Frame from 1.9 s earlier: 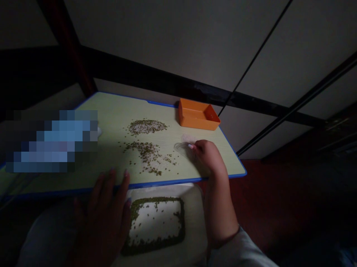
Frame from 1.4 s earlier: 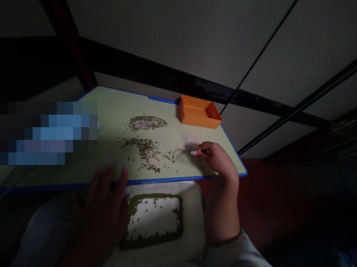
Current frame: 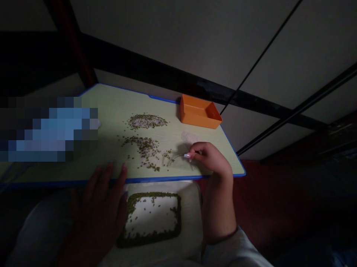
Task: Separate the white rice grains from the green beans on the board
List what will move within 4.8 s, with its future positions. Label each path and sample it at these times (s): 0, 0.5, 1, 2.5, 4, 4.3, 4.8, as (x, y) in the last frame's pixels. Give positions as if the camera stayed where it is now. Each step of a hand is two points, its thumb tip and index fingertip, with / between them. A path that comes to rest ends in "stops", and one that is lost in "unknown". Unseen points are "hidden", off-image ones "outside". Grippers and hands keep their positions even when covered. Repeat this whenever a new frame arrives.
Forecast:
clear curved plastic scraper: (181, 159) (179, 166) (177, 161) (177, 158) (188, 157) (186, 159) (182, 157)
right hand: (185, 155)/(190, 162) (182, 161)/(187, 166) (181, 158)/(186, 164) (181, 155)/(187, 162) (192, 153)/(199, 162) (189, 155)/(194, 163) (186, 153)/(192, 160)

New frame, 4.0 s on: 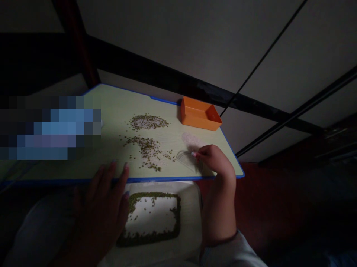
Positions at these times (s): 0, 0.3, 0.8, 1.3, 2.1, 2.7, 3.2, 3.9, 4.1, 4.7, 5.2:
clear curved plastic scraper: (189, 158) (186, 160) (183, 157) (184, 159) (182, 162) (183, 151) (175, 155) (176, 159) (179, 161) (179, 159) (174, 163)
right hand: (192, 154)/(199, 163) (189, 156)/(195, 164) (187, 154)/(192, 161) (186, 155)/(193, 162) (186, 158)/(191, 164) (187, 147)/(193, 155) (180, 152)/(184, 160) (179, 155)/(184, 163) (183, 157)/(187, 164) (182, 155)/(187, 162) (177, 159)/(182, 166)

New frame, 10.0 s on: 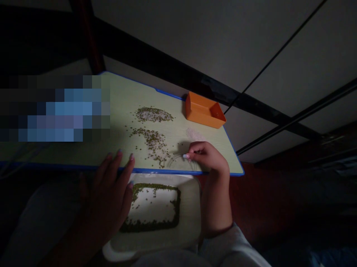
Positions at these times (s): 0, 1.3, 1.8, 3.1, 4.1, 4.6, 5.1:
clear curved plastic scraper: (181, 161) (175, 160) (171, 162) (178, 157) (187, 154) (182, 154) (187, 157)
right hand: (183, 157)/(189, 162) (178, 156)/(183, 162) (176, 157)/(182, 163) (181, 153)/(186, 161) (190, 150)/(195, 159) (185, 150)/(189, 159) (191, 153)/(195, 161)

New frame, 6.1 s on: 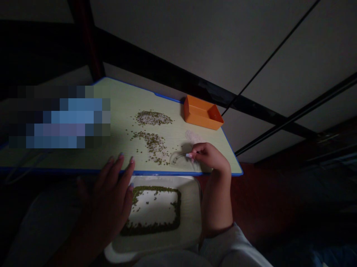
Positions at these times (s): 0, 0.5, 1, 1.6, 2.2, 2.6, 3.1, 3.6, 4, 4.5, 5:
clear curved plastic scraper: (184, 159) (182, 160) (183, 164) (180, 159) (179, 161) (178, 160) (176, 160) (177, 161) (177, 161) (177, 162) (185, 156)
right hand: (187, 157)/(192, 163) (185, 156)/(190, 163) (186, 159)/(191, 165) (184, 156)/(189, 163) (182, 157)/(187, 163) (181, 156)/(187, 162) (179, 156)/(184, 162) (179, 159)/(185, 165) (179, 158)/(185, 163) (178, 158)/(184, 163) (188, 153)/(193, 160)

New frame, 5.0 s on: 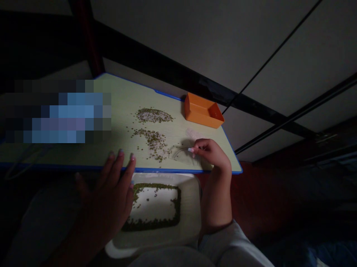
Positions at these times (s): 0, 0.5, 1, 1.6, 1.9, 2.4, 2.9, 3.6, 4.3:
clear curved plastic scraper: (186, 154) (186, 155) (184, 158) (189, 153) (191, 153) (187, 156) (183, 155) (179, 156) (175, 160)
right hand: (188, 150)/(194, 158) (189, 151)/(193, 157) (187, 154)/(191, 160) (193, 149)/(198, 158) (195, 149)/(200, 158) (191, 151)/(196, 160) (187, 152)/(192, 159) (182, 153)/(187, 160) (179, 156)/(184, 162)

